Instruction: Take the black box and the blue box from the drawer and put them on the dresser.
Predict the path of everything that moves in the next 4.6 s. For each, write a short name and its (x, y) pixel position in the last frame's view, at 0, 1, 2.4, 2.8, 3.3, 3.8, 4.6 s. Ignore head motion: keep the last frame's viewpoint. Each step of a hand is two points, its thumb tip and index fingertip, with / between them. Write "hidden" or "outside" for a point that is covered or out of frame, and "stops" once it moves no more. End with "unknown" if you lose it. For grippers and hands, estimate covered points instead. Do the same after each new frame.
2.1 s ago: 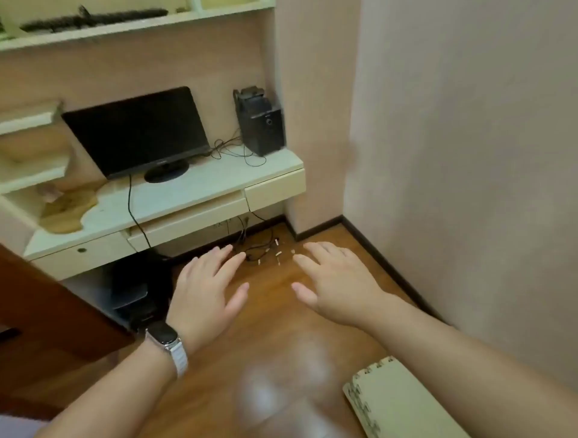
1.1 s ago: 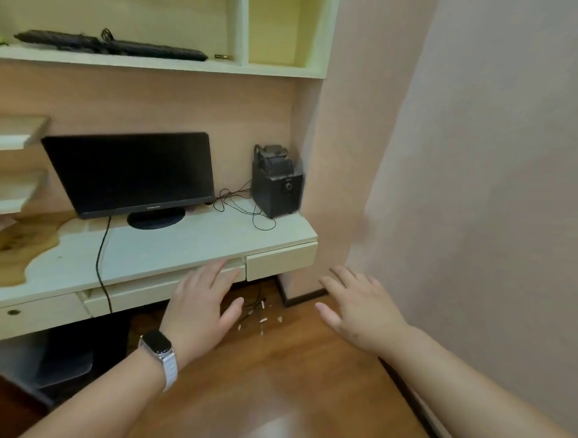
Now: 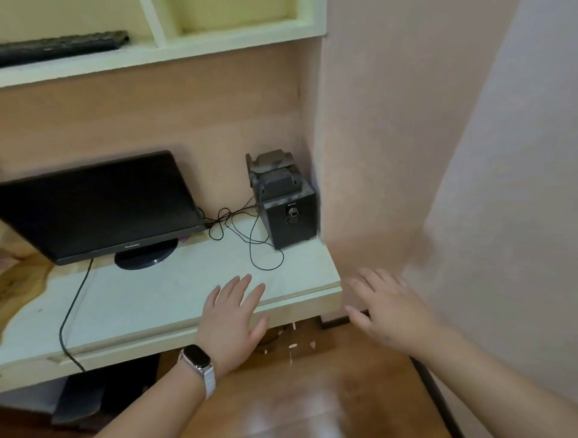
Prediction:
cream wooden drawer: (298, 307) (298, 307) (295, 313) (294, 324) (296, 332) (301, 320) (301, 320)
left hand: (263, 318)/(259, 295) (251, 314)/(237, 308) (251, 328)/(245, 328) (253, 351)/(247, 352) (252, 369)/(249, 368) (281, 326)/(272, 322) (288, 330)/(279, 328)
right hand: (352, 311)/(353, 288) (331, 288)/(336, 279) (339, 306)/(342, 302) (344, 326)/(346, 326) (351, 341)/(356, 342) (303, 323)/(305, 308) (296, 325)/(311, 302)

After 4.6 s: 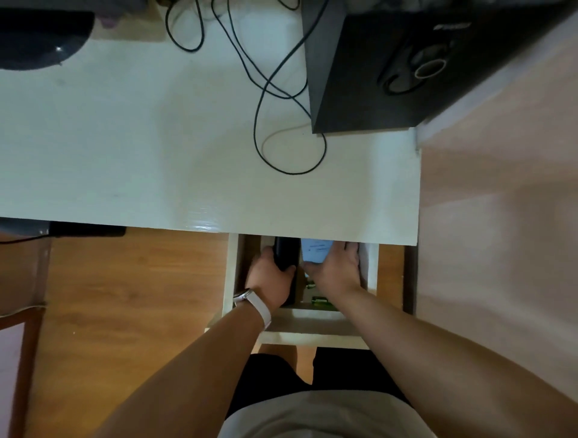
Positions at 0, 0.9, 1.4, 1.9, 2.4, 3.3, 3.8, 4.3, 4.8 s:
black screwdriver box: (286, 257) (271, 381) outside outside outside hidden hidden hidden hidden
light blue box: (316, 251) (327, 329) (195, 424) outside outside outside hidden hidden hidden
left hand: (290, 265)/(277, 253) (257, 328)/(253, 322) outside outside outside outside unknown
right hand: (303, 261)/(338, 230) (333, 332)/(334, 320) (238, 398)/(226, 371) outside outside outside unknown

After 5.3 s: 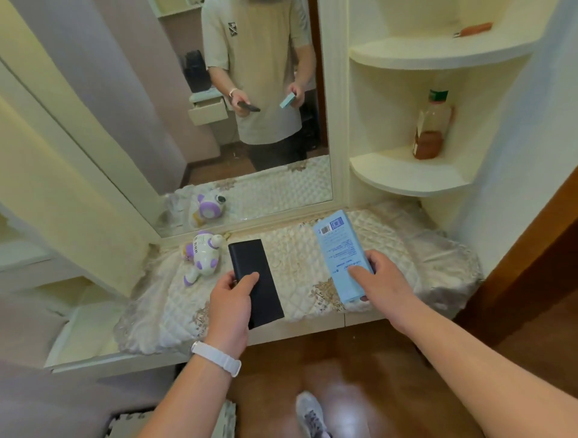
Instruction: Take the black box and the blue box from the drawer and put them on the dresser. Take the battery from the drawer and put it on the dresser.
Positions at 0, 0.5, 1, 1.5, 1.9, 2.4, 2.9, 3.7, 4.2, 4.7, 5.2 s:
black screwdriver box: (256, 283) (296, 255) (294, 256) (291, 262) (291, 261) (290, 253) (290, 253) (290, 253) hidden hidden hidden
light blue box: (344, 256) (348, 234) (329, 231) (322, 238) (322, 235) (319, 234) (319, 234) hidden hidden hidden hidden
left hand: (255, 272)/(254, 268) (291, 236)/(292, 236) (290, 235)/(289, 236) (288, 243)/(287, 243) (285, 247)/(280, 245) (273, 234)/(268, 230) (247, 270)/(233, 266) outside unknown
right hand: (351, 265)/(351, 264) (353, 240)/(355, 239) (334, 236)/(337, 234) (326, 241)/(330, 239) (327, 236)/(335, 236) (307, 223)/(307, 216) (281, 249)/(275, 244) outside unknown

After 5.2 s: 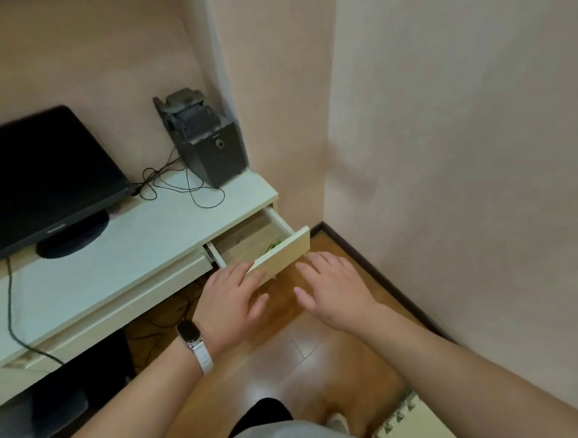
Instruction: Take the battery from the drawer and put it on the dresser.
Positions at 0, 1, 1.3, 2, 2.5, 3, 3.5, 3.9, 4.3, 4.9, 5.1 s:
bunch of green and gold batteries: hidden (276, 251) (276, 251) (271, 255) (256, 249) (235, 249) stops
bunch of green and gold batteries: hidden (283, 251) (283, 251) (283, 251) (283, 251) (277, 256) (271, 261) (269, 260) (271, 261) stops
left hand: (266, 295)/(263, 275) (260, 243)/(262, 239) (275, 245)/(275, 241) (269, 250)/(274, 243) (262, 244)/(263, 241) (240, 241)/(240, 239) stops
right hand: (296, 287)/(300, 269) (276, 235)/(282, 223) (280, 237)/(288, 230) (283, 237)/(288, 231) (280, 237)/(285, 231) (266, 245)/(269, 241) (269, 246)/(273, 252) (270, 247)/(271, 251) (275, 243)/(271, 249) (262, 255)/(267, 261) (262, 256)/(269, 260)

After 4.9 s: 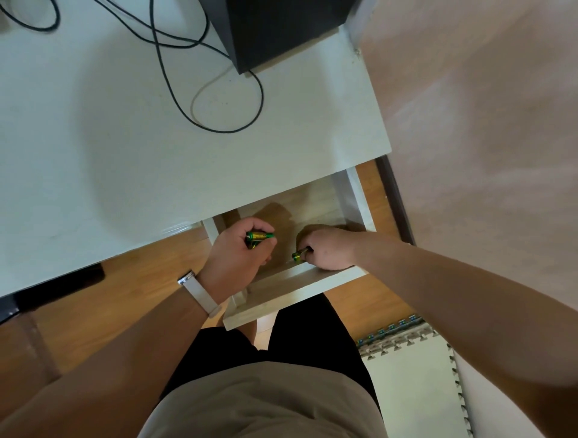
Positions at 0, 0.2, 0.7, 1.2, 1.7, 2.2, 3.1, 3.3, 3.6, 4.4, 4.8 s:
bunch of green and gold batteries: (259, 237) (258, 236) (272, 228) (317, 224) (270, 293) outside outside outside outside outside outside
bunch of green and gold batteries: (301, 256) (303, 255) (345, 230) (420, 244) (383, 391) outside outside outside outside outside outside
left hand: (273, 237)/(273, 230) (272, 236)/(272, 228) (297, 230)/(297, 224) (356, 243)/(361, 234) (296, 344)/(306, 344) outside outside outside outside outside outside
right hand: (302, 254)/(304, 256) (301, 257)/(308, 258) (341, 234)/(348, 246) (428, 252)/(419, 278) (375, 435)/outside outside outside outside outside outside outside

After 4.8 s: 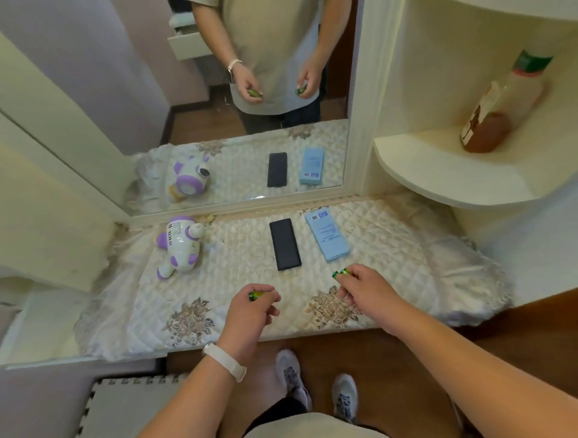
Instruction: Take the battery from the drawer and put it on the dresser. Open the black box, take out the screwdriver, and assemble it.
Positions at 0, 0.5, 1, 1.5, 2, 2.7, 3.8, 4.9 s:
black screwdriver box: (285, 244) (285, 244) (285, 244) (285, 244) (285, 243) (296, 210) (313, 202) (291, 180)
bunch of green and gold batteries: (256, 295) (282, 271) (294, 282) (291, 288) stops
bunch of green and gold batteries: (341, 275) (328, 268) (314, 283) (314, 287) stops
left hand: (273, 295)/(273, 292) (293, 269)/(292, 272) (299, 282)/(299, 279) (281, 272)/(282, 269) (277, 243)/(277, 253) (284, 209)/(285, 222) (292, 166)/(300, 161) (250, 151)/(252, 149)
right hand: (338, 276)/(340, 287) (324, 268)/(327, 276) (316, 282)/(316, 280) (309, 265)/(307, 259) (290, 246)/(292, 245) (293, 199)/(290, 212) (327, 204)/(326, 212) (321, 187)/(317, 188)

